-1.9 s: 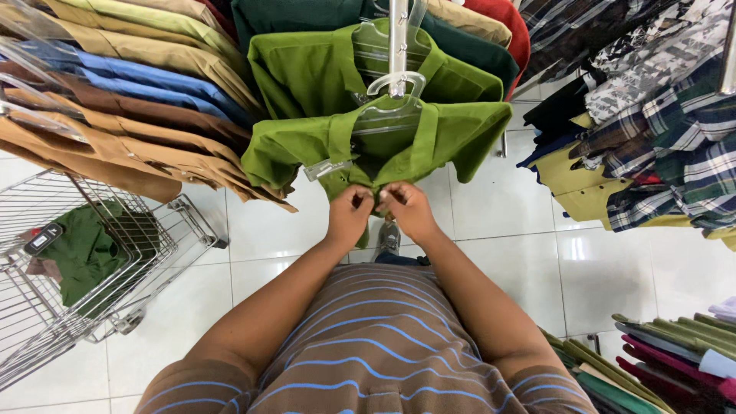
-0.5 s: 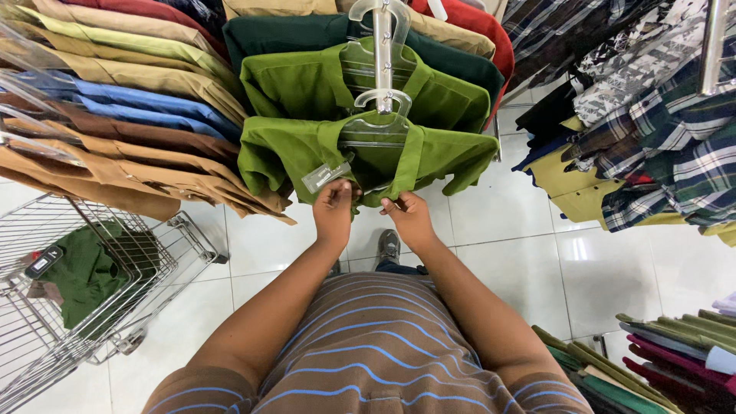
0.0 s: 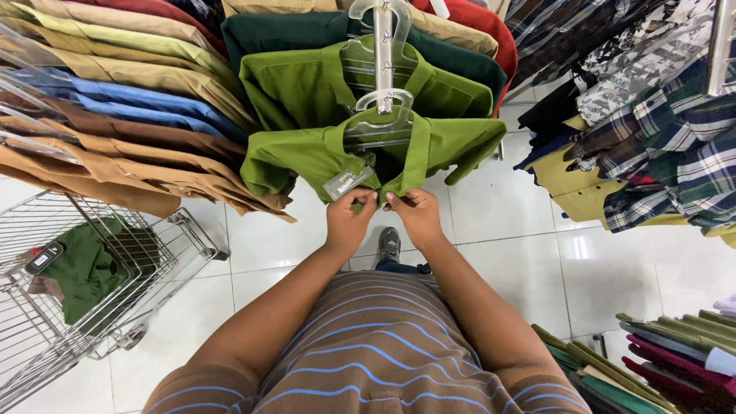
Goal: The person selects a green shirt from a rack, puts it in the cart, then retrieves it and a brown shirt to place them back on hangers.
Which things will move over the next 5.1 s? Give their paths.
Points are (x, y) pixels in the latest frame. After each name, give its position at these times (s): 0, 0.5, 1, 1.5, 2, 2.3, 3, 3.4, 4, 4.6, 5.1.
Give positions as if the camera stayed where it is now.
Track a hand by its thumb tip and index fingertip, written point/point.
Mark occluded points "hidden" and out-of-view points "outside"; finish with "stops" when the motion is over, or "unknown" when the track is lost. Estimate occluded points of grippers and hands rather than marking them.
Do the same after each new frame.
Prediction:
olive green button shirt on hanger: (370, 161) (373, 161) (372, 161) (372, 161) (373, 161) (371, 163) (370, 164) (366, 159) (364, 165) (393, 165) (394, 173)
left hand: (373, 195)/(374, 196) (380, 195)/(381, 194) (379, 196)/(380, 195) (372, 199)/(375, 203) (368, 199)/(375, 207) (362, 198)/(371, 211) (362, 199)/(370, 214) (361, 199)/(364, 213) (355, 204)/(355, 223) (367, 162)/(359, 174) (373, 172)/(378, 205)
right hand: (389, 195)/(391, 199) (391, 192)/(388, 196) (388, 194)/(385, 192) (386, 199)/(382, 195) (386, 200)/(382, 207) (378, 203)/(378, 208) (372, 202)/(378, 217) (377, 204)/(380, 207) (387, 191)/(392, 192) (445, 184)/(449, 182) (442, 166)/(442, 166)

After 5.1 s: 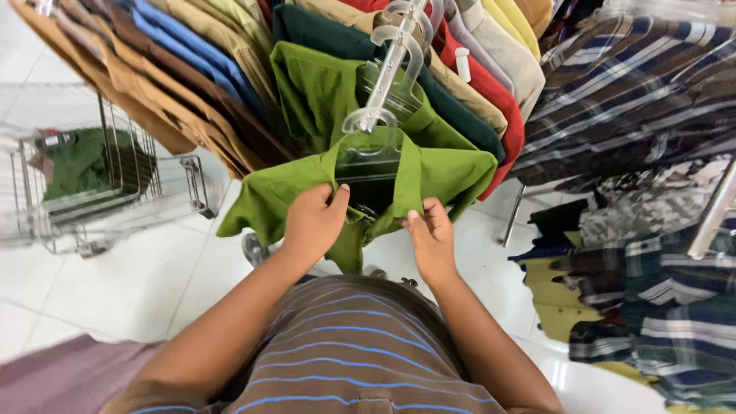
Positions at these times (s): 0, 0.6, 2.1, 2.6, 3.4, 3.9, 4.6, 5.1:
olive green button shirt on hanger: (362, 198) (343, 172) (352, 164) (349, 183) (341, 184) (339, 184) (347, 178) (342, 174)
left hand: (341, 187)/(330, 217) (322, 201)/(314, 178) (347, 171)/(332, 168) (335, 180)/(333, 177) (321, 187)/(323, 189) (331, 190)/(322, 217) (313, 182)/(317, 200) (314, 176)/(321, 196)
right hand: (412, 214)/(412, 213) (381, 222)/(380, 220) (351, 184)/(378, 193) (363, 215)/(368, 210) (355, 214)/(359, 210) (340, 201)/(346, 200) (360, 208)/(366, 201) (347, 208)/(358, 197)

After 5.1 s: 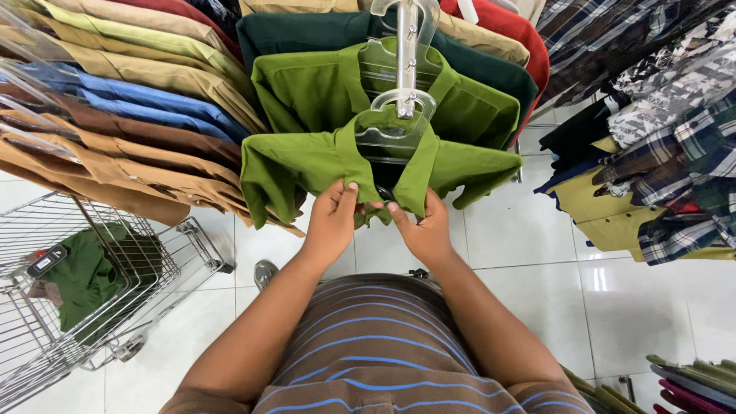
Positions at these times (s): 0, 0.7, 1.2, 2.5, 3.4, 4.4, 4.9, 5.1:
olive green button shirt on hanger: (377, 170) (376, 163) (381, 166) (385, 165) (385, 157) (387, 177) (373, 193) (370, 204)
left hand: (354, 184)/(369, 202) (378, 197)/(378, 195) (378, 189)/(375, 199) (387, 190)/(390, 197) (396, 182)/(382, 199) (300, 185)/(291, 171) (284, 207)/(276, 200) (299, 229)/(293, 228)
right hand: (392, 204)/(399, 188) (397, 198)/(403, 184) (407, 202)/(405, 194) (396, 194)/(399, 189) (400, 186)/(406, 190) (452, 185)/(470, 168) (463, 207)/(462, 201) (462, 220)/(467, 215)

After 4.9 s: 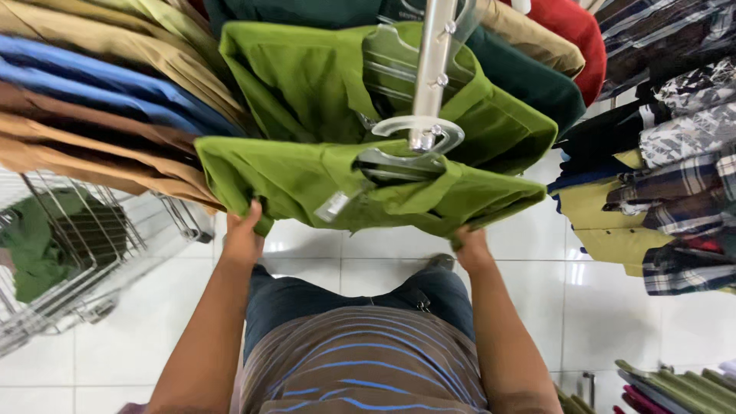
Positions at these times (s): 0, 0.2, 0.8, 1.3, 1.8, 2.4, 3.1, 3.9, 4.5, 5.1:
olive green button shirt on hanger: (368, 190) (364, 197) (366, 216) (377, 234) (375, 239) (381, 244) (382, 220) (371, 184) (370, 189) (414, 194)
left hand: (266, 200)/(257, 190) (282, 221)/(276, 218) (253, 232)/(252, 235) (255, 294)/(265, 297) (283, 352)/(283, 359) (287, 342)/(283, 342) (269, 322)/(261, 330) (225, 197)/(215, 180) (225, 166)/(208, 131) (304, 159)/(302, 148)
right hand: (465, 212)/(465, 204) (461, 224)/(467, 217) (422, 281)/(429, 275) (486, 285)/(487, 277) (448, 333)/(449, 332) (451, 336)/(456, 333) (462, 318)/(463, 317) (507, 206)/(512, 189) (497, 199)/(509, 156) (507, 200)/(510, 194)

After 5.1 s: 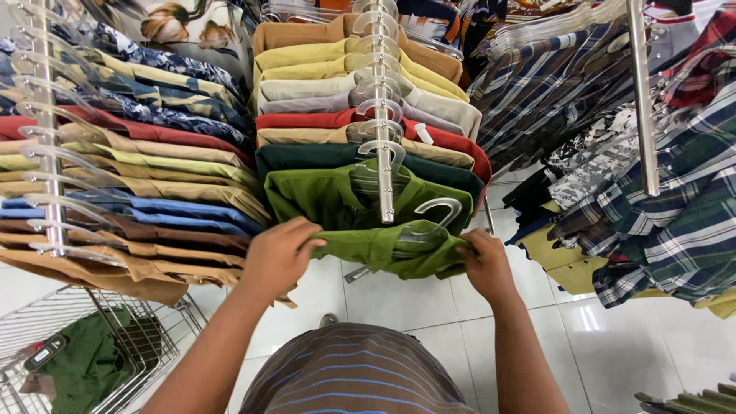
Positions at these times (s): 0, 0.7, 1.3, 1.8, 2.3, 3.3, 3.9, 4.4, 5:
olive green button shirt on hanger: (391, 251) (356, 229) (374, 237) (380, 229) stops
empty clear plastic hanger: hidden hidden hidden hidden hidden (429, 35) (394, 40) (402, 19) outside
left hand: (320, 237)/(318, 232) (276, 207)/(276, 206) (268, 278)/(263, 282) (203, 341)/(215, 334) (294, 257)/(291, 245) (393, 12)/outside (388, 11)/outside (389, 14)/outside (395, 8)/outside
right hand: (454, 246)/(454, 241) (424, 209)/(428, 203) (468, 262)/(471, 263) (514, 300)/(530, 289) (449, 304)/(443, 297) (474, 73)/(469, 77) (413, 42)/(406, 49) (436, 20)/(427, 23) outside

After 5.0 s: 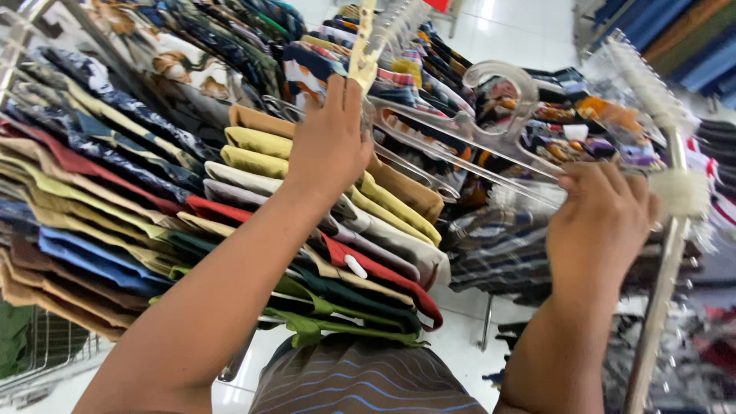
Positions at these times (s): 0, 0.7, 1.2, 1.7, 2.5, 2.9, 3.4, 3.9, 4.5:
empty clear plastic hanger: (477, 144) outside (298, 367) (313, 333) (388, 294) stops
dark green shirt: (17, 328) (17, 328) (17, 328) (17, 328) (17, 328) (17, 328) (17, 328) (54, 345) outside
left hand: (370, 134)/(353, 85) (284, 206)/(292, 203) (126, 374)/(133, 390) (156, 340)/(164, 346) outside outside (7, 413)/outside outside (0, 411)/outside
right hand: (571, 179)/(561, 174) outside outside outside outside outside (5, 367)/outside (70, 366)/(67, 362) outside

